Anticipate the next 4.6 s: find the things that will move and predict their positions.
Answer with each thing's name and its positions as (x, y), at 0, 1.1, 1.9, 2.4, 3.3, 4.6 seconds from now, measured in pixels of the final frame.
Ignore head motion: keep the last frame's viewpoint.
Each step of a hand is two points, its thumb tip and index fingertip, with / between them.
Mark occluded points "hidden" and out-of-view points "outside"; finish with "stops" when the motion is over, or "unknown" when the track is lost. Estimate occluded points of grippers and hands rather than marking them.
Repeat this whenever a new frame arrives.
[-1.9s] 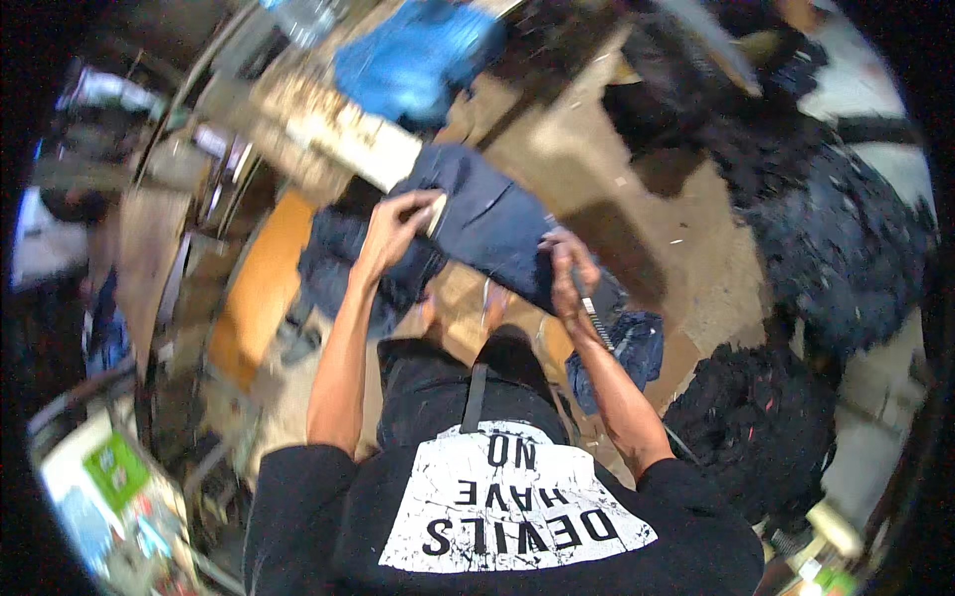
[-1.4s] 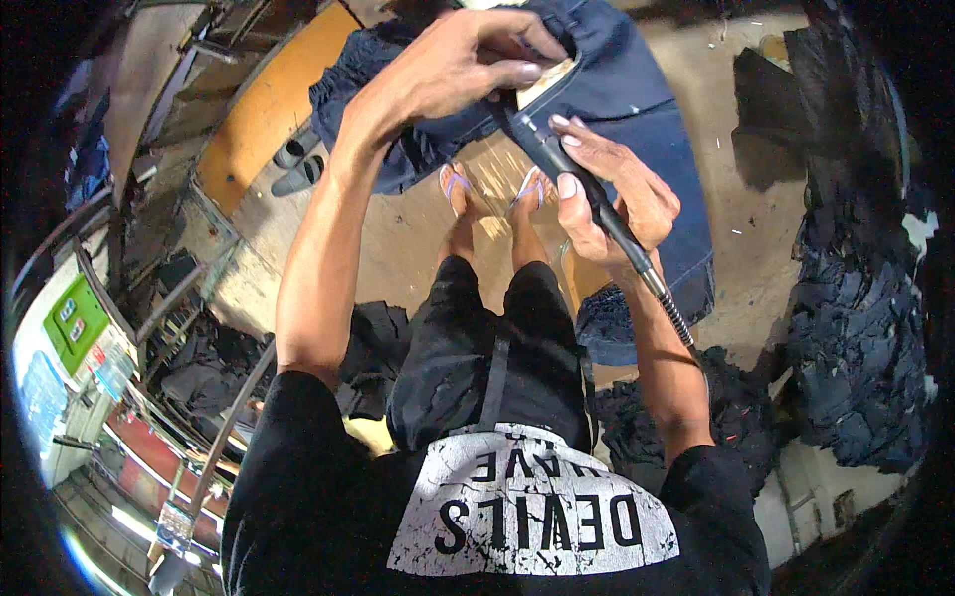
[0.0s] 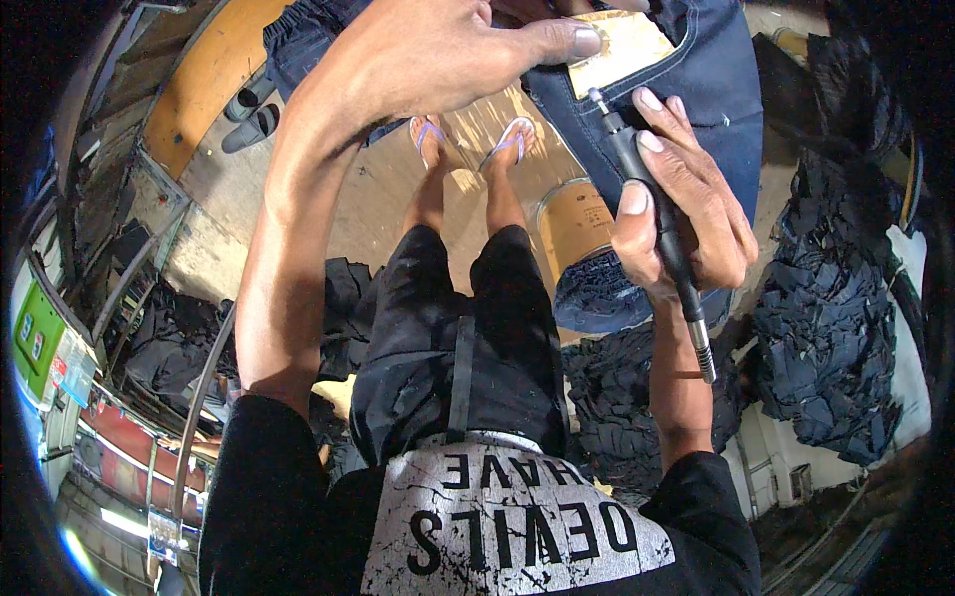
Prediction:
black rotary grinder handpiece: (651, 201) (714, 141) (685, 156) (682, 157) (750, 155) (721, 122)
small pale yellow pad: (618, 52) (631, 17) (624, 22) (621, 21) outside (640, 4)
left hand: (625, 53)/(646, 15) (610, 11)/outside (634, 88)/(608, 6) (628, 85)/(603, 6) (653, 42)/outside (641, 66)/outside
right hand: (638, 172)/(638, 135) (714, 122)/(716, 88) (674, 132)/(678, 96) (674, 130)/(681, 90) (746, 126)/(752, 95) (708, 106)/(711, 73)

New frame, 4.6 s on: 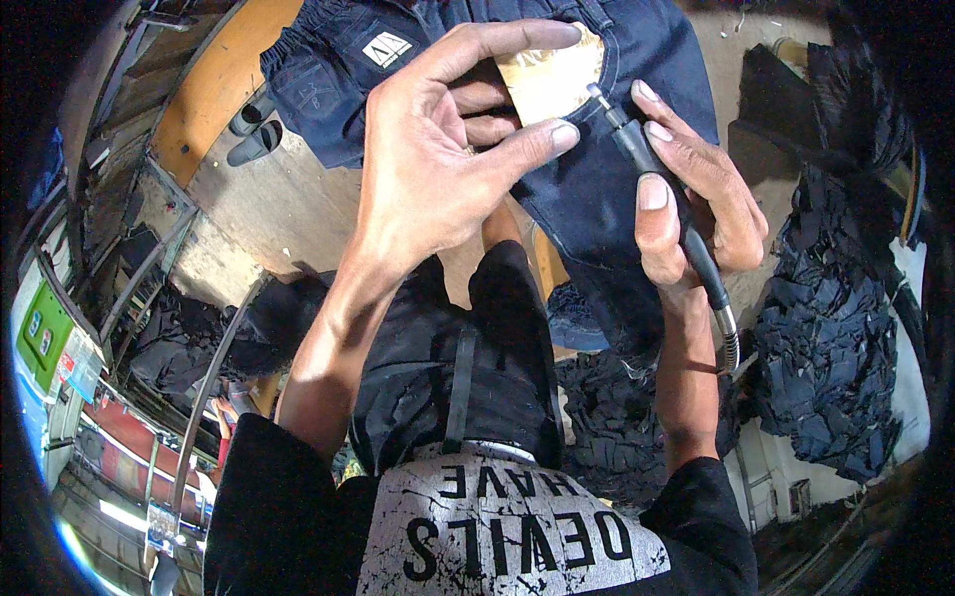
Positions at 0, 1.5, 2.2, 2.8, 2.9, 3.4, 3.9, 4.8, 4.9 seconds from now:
black rotary grinder handpiece: (660, 186) (613, 233) (752, 256) (700, 300) (698, 303) (646, 346) (672, 338) (632, 364) (630, 365)
dark denim shorts with white logo: (604, 171) (604, 171) (604, 171) (604, 171) (604, 171) (632, 148) (605, 157) (602, 220) (600, 220)
small pale yellow pad: (552, 74) (529, 97) (311, 63) hidden hidden hidden hidden hidden hidden
left hand: (570, 134)/(563, 37) (516, 92)/(549, 28) (303, 66)/(278, 24) unknown
right hand: (645, 169)/(651, 131) (607, 205)/(620, 165) (763, 291)/(757, 227) (719, 272)/(723, 259) (717, 271)/(724, 260) (623, 313)/(652, 305) (667, 322)/(688, 292) (627, 346)/(635, 334) (624, 346)/(631, 336)

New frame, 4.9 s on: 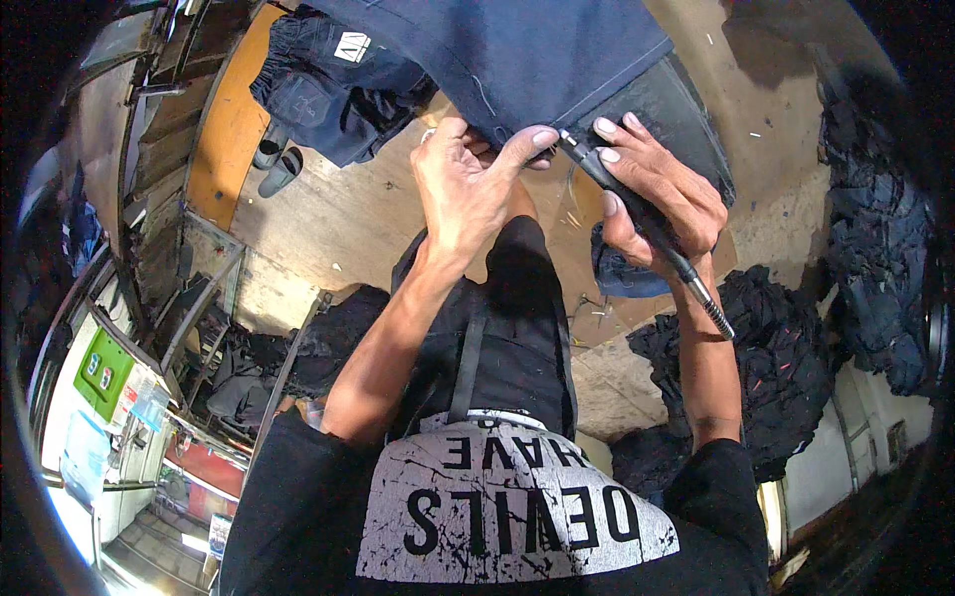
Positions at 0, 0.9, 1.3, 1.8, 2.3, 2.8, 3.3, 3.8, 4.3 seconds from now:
black rotary grinder handpiece: (631, 203) (645, 191) (653, 182) (658, 188) (634, 193) (644, 188) (657, 173) (667, 161) (678, 154)
left hand: (543, 130)/(527, 120) (539, 132)/(515, 112) (538, 135)/(514, 115) (520, 128)/(504, 130) (516, 118)/(499, 116) (518, 116)/(501, 110) (513, 116)/(502, 115) (499, 122)/(497, 126) (502, 120)/(499, 120)
right hand: (615, 183)/(608, 155) (630, 169)/(629, 134) (640, 159)/(643, 127) (645, 169)/(646, 133) (621, 175)/(612, 144) (631, 167)/(626, 132) (641, 155)/(644, 120) (651, 143)/(659, 111) (663, 135)/(674, 105)

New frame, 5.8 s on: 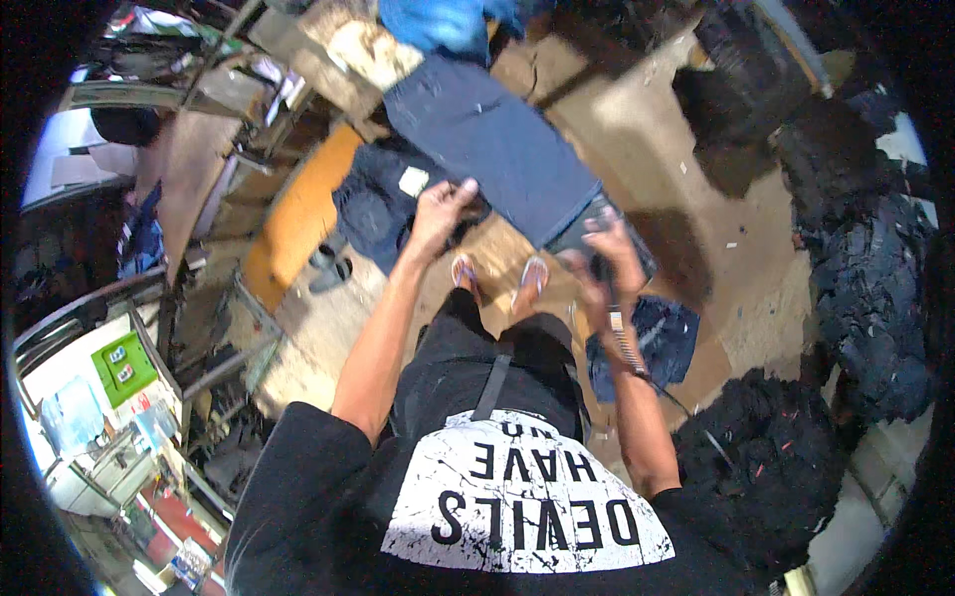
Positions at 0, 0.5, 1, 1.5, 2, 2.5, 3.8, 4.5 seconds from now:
black rotary grinder handpiece: (604, 268) (667, 276) (581, 203) (511, 184) (505, 187) (510, 184) (534, 168) (554, 163)
dark denim shorts with white logo: (492, 146) (533, 180) (503, 161) (497, 151) (486, 145) (489, 150) (489, 145) (498, 149)
left hand: (474, 182)/(474, 191) (531, 184)/(529, 136) (489, 150)/(468, 111) (484, 174)/(427, 115) (485, 166)/(429, 113) (483, 164)/(427, 116) (491, 146)/(427, 111) (488, 165)/(428, 115)
right hand: (586, 250)/(590, 233) (652, 227)/(673, 221) (571, 186)/(580, 168) (504, 176)/(503, 161) (501, 180)/(497, 163) (507, 177)/(503, 160) (528, 163)/(527, 148) (549, 159)/(547, 143)

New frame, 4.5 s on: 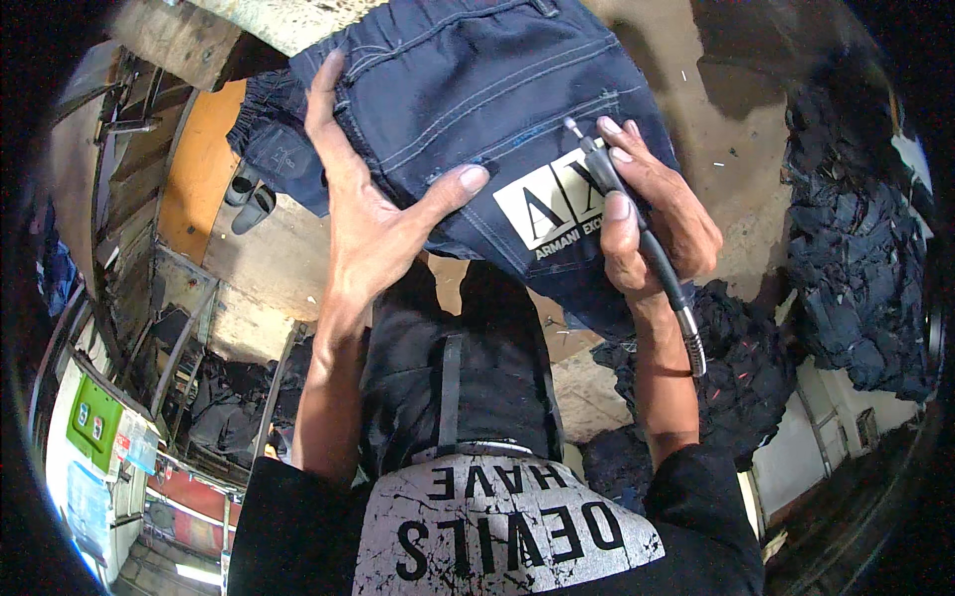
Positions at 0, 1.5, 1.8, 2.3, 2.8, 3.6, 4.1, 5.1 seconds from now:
black rotary grinder handpiece: (627, 206) (679, 304) (674, 284) (792, 303) (606, 275) (563, 250) (489, 232) (498, 222)
dark denim shorts with white logo: (507, 142) (531, 198) (518, 195) (677, 294) (564, 193) (494, 155) (437, 131) (458, 124)
left hand: (485, 177)/(338, 59) (343, 103)/(325, 49) (305, 104)/(287, 68) (639, 185)/(597, 166) (516, 181)/(465, 83) (440, 193)/(433, 90) (432, 200)/(394, 55) (429, 189)/(397, 53)
right hand: (617, 190)/(619, 154) (661, 278)/(694, 267) (678, 258)/(696, 255) (799, 268)/(813, 268) (554, 274)/(577, 258) (540, 229)/(532, 188) (470, 213)/(450, 177) (473, 202)/(466, 164)

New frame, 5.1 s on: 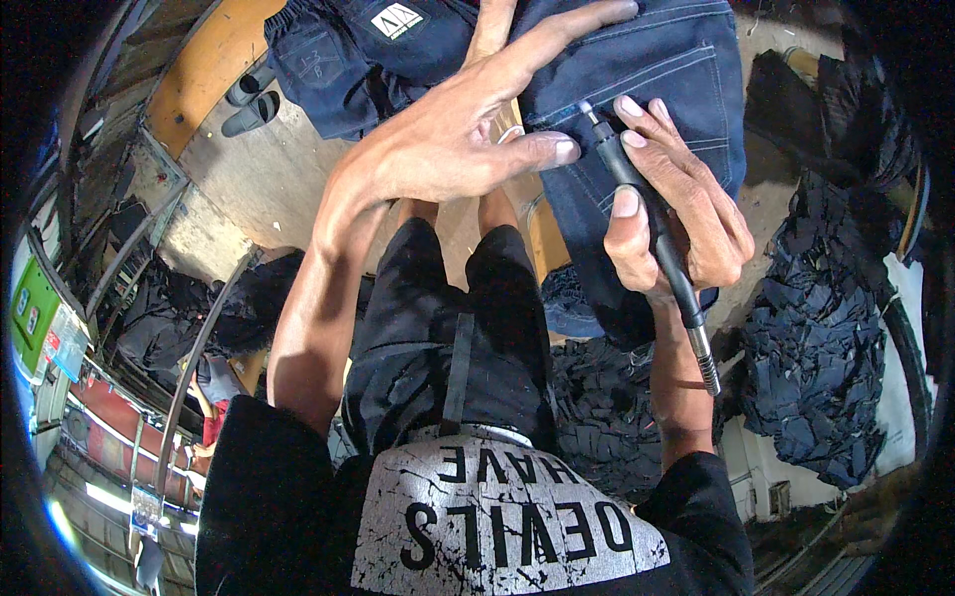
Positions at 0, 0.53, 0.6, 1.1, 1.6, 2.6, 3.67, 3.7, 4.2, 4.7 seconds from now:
black rotary grinder handpiece: (643, 204) (684, 194) (681, 193) (680, 187) (685, 177) (725, 160) (686, 308) (681, 307) (629, 414) (480, 339)
dark denim shorts with white logo: (642, 97) (649, 98) (649, 99) (650, 95) (639, 111) (646, 102) (661, 137) (663, 139) (627, 361) (382, 220)
left hand: (572, 140)/(614, 0) (592, 121)/(622, 10) (597, 123)/(627, 10) (593, 146)/(628, 32) (596, 118)/(613, 16) (611, 117)/(633, 20) outside outside (612, 376)/(614, 344) (321, 129)/(328, 95)
right hand: (627, 174)/(632, 136) (675, 163)/(674, 116) (668, 163)/(670, 119) (668, 157)/(671, 115) (675, 151)/(681, 111) (717, 135)/(721, 91) (702, 280)/(724, 282) (705, 278)/(727, 279) (651, 396)/(656, 395) (476, 315)/(485, 304)

